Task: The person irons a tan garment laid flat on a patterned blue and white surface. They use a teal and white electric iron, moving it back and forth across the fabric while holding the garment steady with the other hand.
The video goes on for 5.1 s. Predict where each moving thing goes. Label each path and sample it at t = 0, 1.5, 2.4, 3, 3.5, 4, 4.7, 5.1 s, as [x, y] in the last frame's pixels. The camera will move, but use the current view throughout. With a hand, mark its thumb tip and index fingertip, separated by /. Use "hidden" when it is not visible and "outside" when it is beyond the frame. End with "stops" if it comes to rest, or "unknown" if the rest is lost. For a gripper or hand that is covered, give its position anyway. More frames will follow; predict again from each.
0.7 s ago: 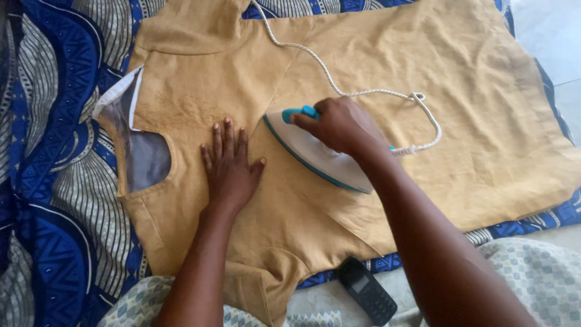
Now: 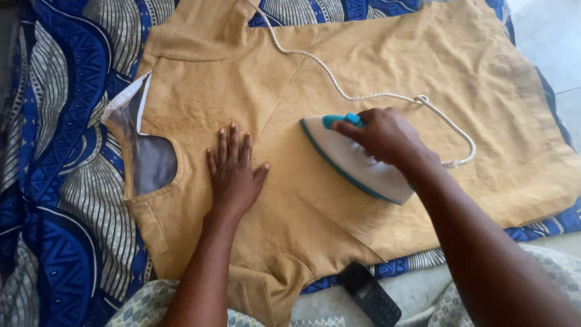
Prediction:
teal and white electric iron: [360, 158] [334, 176] [323, 184] [349, 176] [375, 178] [361, 174] [322, 143] [316, 141]
tan garment: [350, 136] [341, 133] [328, 134] [331, 135] [327, 141] [332, 138] [338, 150] [346, 151]
left hand: [268, 166]/[247, 133] [262, 162]/[247, 134] [256, 156]/[245, 131] [259, 161]/[247, 135] [265, 159]/[249, 137] [266, 165]/[249, 136] [245, 139]/[229, 126] [219, 163]/[168, 141]
right hand: [335, 125]/[356, 137] [304, 150]/[330, 161] [294, 164]/[322, 169] [328, 155]/[352, 152] [366, 174]/[381, 163] [344, 162]/[371, 162] [301, 117]/[329, 121] [289, 111]/[316, 117]

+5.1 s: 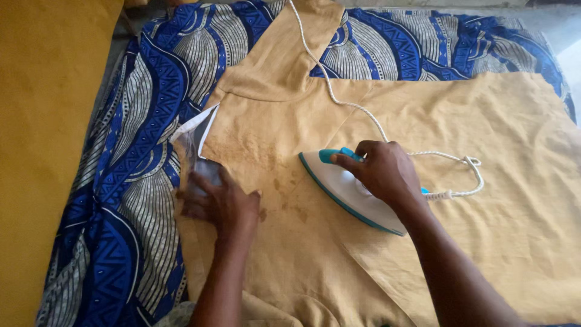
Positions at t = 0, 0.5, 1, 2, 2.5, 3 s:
teal and white electric iron: [356, 189] [354, 189] [349, 187] [349, 192] [346, 192] [327, 152]
tan garment: [386, 200] [386, 200] [369, 205] [368, 204] [380, 204] [390, 211]
left hand: [259, 195]/[219, 169] [253, 193]/[201, 171] [235, 183]/[196, 168] [236, 181]/[226, 175] [252, 173]/[235, 167] [281, 195]/[278, 166]
right hand: [334, 158]/[358, 166] [332, 158]/[354, 164] [330, 156]/[352, 160] [329, 181]/[348, 170] [330, 179]/[348, 176] [318, 140]/[339, 129]

